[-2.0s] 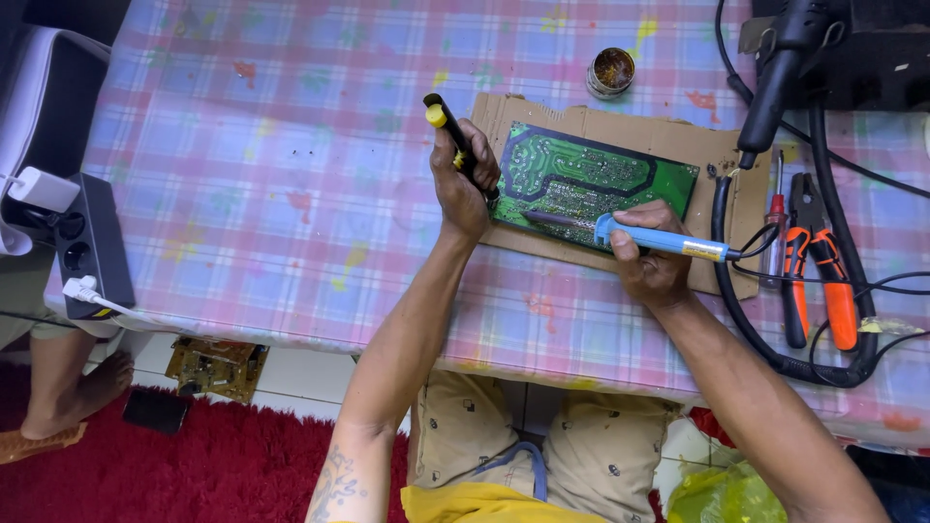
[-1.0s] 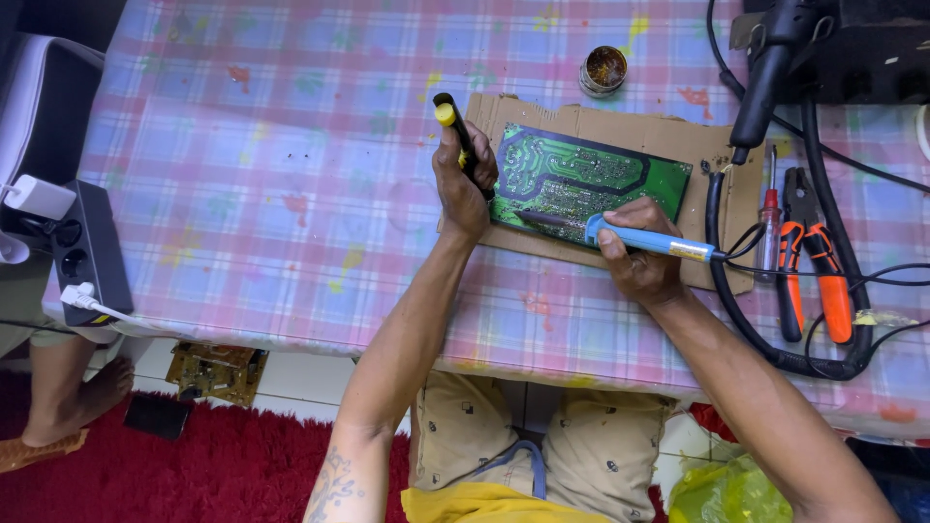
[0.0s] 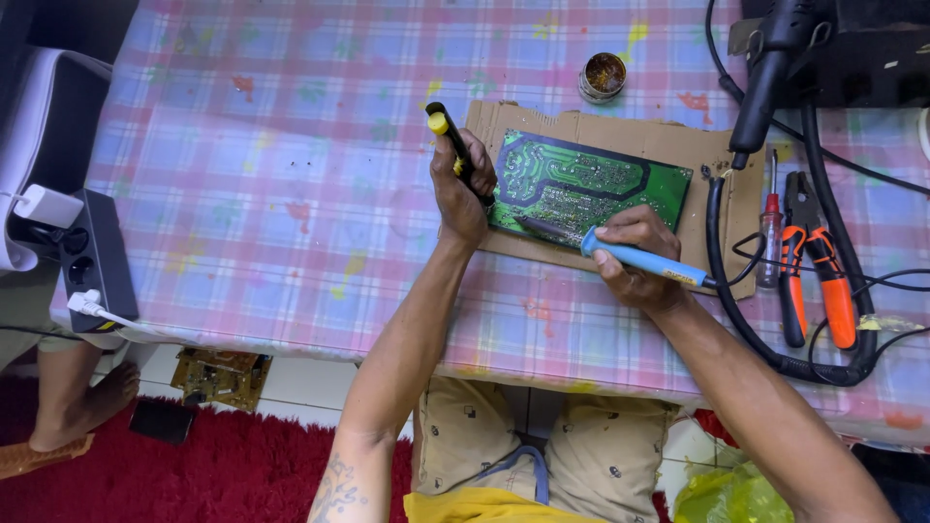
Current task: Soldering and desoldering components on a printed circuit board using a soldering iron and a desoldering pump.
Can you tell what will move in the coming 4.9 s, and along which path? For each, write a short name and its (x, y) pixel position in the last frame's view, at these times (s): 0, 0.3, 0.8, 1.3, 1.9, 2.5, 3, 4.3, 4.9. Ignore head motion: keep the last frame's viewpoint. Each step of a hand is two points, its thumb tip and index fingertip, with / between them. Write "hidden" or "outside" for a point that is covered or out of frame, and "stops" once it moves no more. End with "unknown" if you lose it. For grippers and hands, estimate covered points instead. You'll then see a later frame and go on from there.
blue-handled soldering iron: (607, 248) (609, 250) (611, 249) (615, 245) (612, 241) (605, 259) (603, 267) (603, 255) (647, 234)
black and yellow desoldering pump: (461, 154) (463, 154) (459, 154) (460, 154) (460, 154) (460, 153) (461, 154) (469, 161) (494, 172)
left hand: (434, 136)/(478, 163) (435, 139)/(480, 165) (432, 138)/(479, 164) (434, 138)/(479, 165) (435, 135)/(479, 162) (436, 137)/(479, 165) (435, 137)/(480, 163) (458, 149)/(478, 138) (459, 172)/(514, 159)
right hand: (597, 250)/(597, 238) (599, 249)/(598, 237) (604, 246)/(603, 237) (609, 242)/(610, 233) (606, 235)/(610, 231) (596, 262)/(593, 252) (599, 267)/(589, 261) (596, 257)/(592, 245) (646, 230)/(643, 223)

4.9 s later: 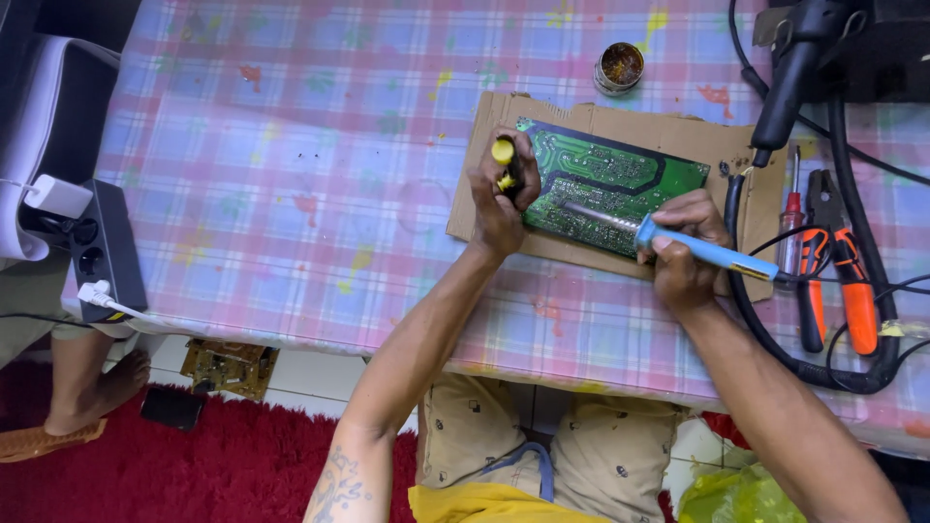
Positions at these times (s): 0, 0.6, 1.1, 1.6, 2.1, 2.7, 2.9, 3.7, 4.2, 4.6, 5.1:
blue-handled soldering iron: (663, 237) (668, 206) (680, 217) (622, 176) (615, 169) (623, 172) (622, 169) (608, 184) (649, 167) (653, 192) (654, 235)
black and yellow desoldering pump: (507, 169) (456, 110) (438, 141) (512, 177) (518, 151) (490, 117) (518, 104) (509, 136) (475, 123) (462, 131) (464, 128)
left hand: (471, 168)/(527, 155) (454, 109)/(470, 95) (434, 134)/(453, 118) (424, 193)/(525, 206) (497, 145)/(534, 151) (465, 104)/(504, 102) (501, 102)/(536, 80) (481, 104)/(516, 125) (455, 107)/(491, 106) (458, 115)/(483, 118) (460, 118)/(485, 134)
right hand: (661, 233)/(659, 225) (678, 206)/(665, 179) (692, 238)/(689, 184) (582, 205)/(587, 187) (583, 193)/(585, 185) (576, 206)/(591, 177) (567, 215)/(594, 173) (575, 217)/(579, 187) (634, 197)/(646, 155) (657, 189)/(653, 160) (649, 233)/(646, 221)

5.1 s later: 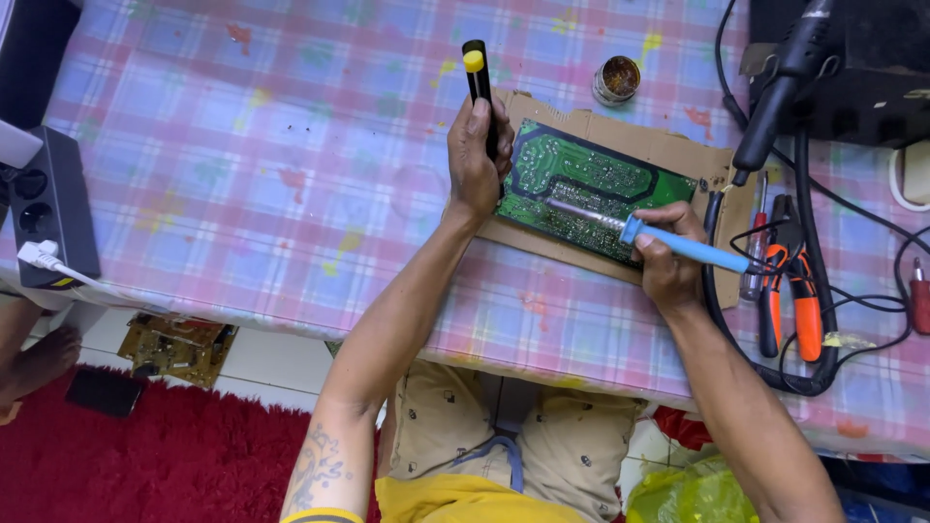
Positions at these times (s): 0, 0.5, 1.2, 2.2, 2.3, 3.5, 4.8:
blue-handled soldering iron: (648, 235) (628, 247) (625, 252) (621, 255) (622, 254) (646, 242) (624, 250)
black and yellow desoldering pump: (485, 113) (494, 119) (499, 118) (475, 140) (487, 140) (472, 159) (498, 156)
left hand: (484, 102)/(505, 121) (486, 104)/(514, 125) (491, 106)/(517, 126) (452, 118)/(489, 156) (473, 119)/(503, 144) (458, 168)/(488, 150) (489, 143)/(507, 172)
right hand: (645, 233)/(641, 221) (621, 244)/(617, 226) (617, 246)/(614, 234) (609, 252)/(608, 242) (609, 253)/(607, 242) (644, 233)/(635, 219) (613, 248)/(609, 235)

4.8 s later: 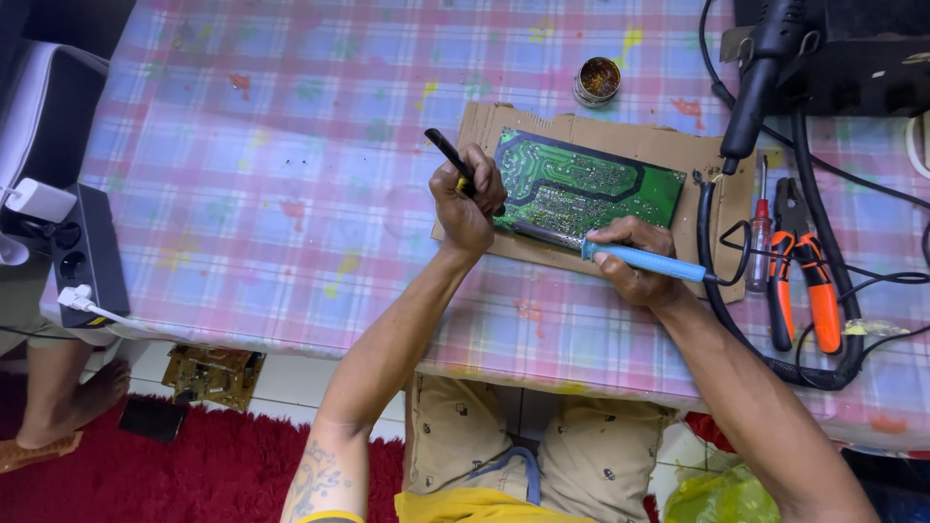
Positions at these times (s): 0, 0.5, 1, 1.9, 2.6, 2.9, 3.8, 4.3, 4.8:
blue-handled soldering iron: (606, 253) (603, 254) (635, 238) (616, 242) (613, 243) (607, 244) (605, 252) (592, 275) (624, 235)
black and yellow desoldering pump: (466, 173) (473, 176) (493, 190) (460, 176) (450, 168) stops
left hand: (454, 162)/(478, 187) (458, 161)/(484, 186) (459, 181)/(507, 207) (412, 199)/(488, 186) (431, 150)/(459, 161) (426, 149)/(456, 156) stops
right hand: (595, 251)/(591, 239) (592, 255)/(586, 244) (634, 228)/(625, 217) (608, 239)/(602, 222) (607, 240)/(602, 224) (600, 242)/(595, 227) (593, 251)/(590, 240) (578, 281)/(573, 275) (620, 224)/(613, 214)

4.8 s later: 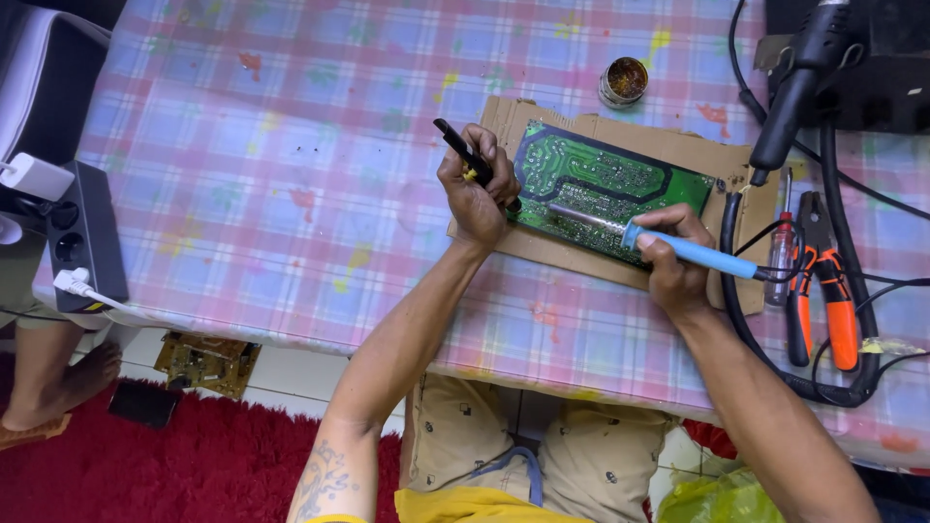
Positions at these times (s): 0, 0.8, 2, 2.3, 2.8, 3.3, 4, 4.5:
blue-handled soldering iron: (650, 241) (630, 264) (636, 258) (637, 256) (643, 253) (638, 253) stops
right hand: (647, 230)/(638, 219) (615, 262)/(613, 250) (626, 261)/(619, 257) (631, 249)/(626, 228) (634, 254)/(634, 243) (630, 247)/(630, 235) (634, 246)/(632, 233) (624, 255)/(623, 242)

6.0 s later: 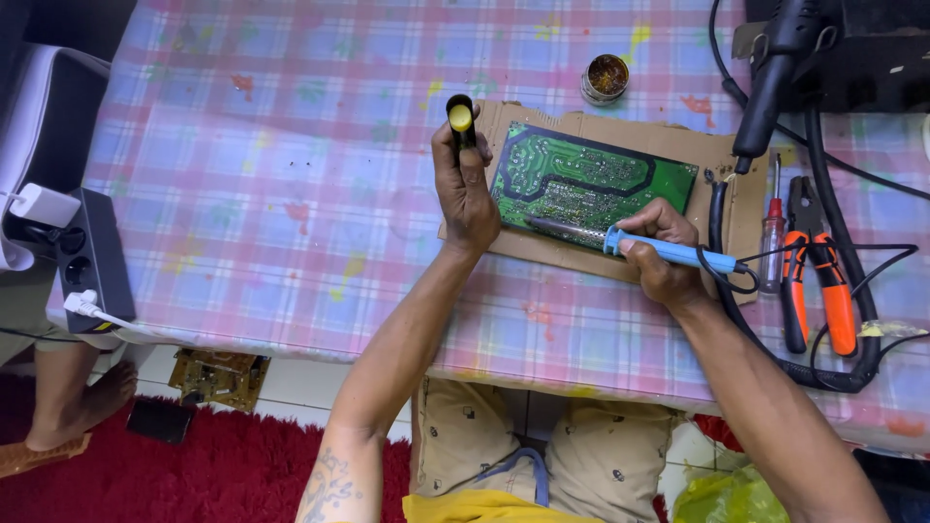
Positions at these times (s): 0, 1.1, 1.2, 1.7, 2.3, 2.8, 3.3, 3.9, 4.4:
blue-handled soldering iron: (631, 244) (625, 238) (625, 238) (627, 237) (652, 231) (632, 234) stops
black and yellow desoldering pump: (465, 138) (454, 159) (453, 166) (474, 181) (498, 208) (459, 190) (450, 170) (466, 175) (469, 178)
left hand: (464, 150)/(476, 115) (425, 161)/(482, 166) (424, 174)/(478, 177) (458, 168)/(488, 193) (450, 224)/(517, 211) (422, 223)/(482, 197) (416, 163)/(464, 190) (450, 167)/(479, 189) (450, 168)/(482, 191)
right hand: (623, 236)/(621, 223) (617, 232)/(615, 219) (616, 232)/(614, 220) (617, 231)/(615, 217) (650, 223)/(642, 216) (626, 227)/(622, 215) (619, 227)/(615, 216) stops

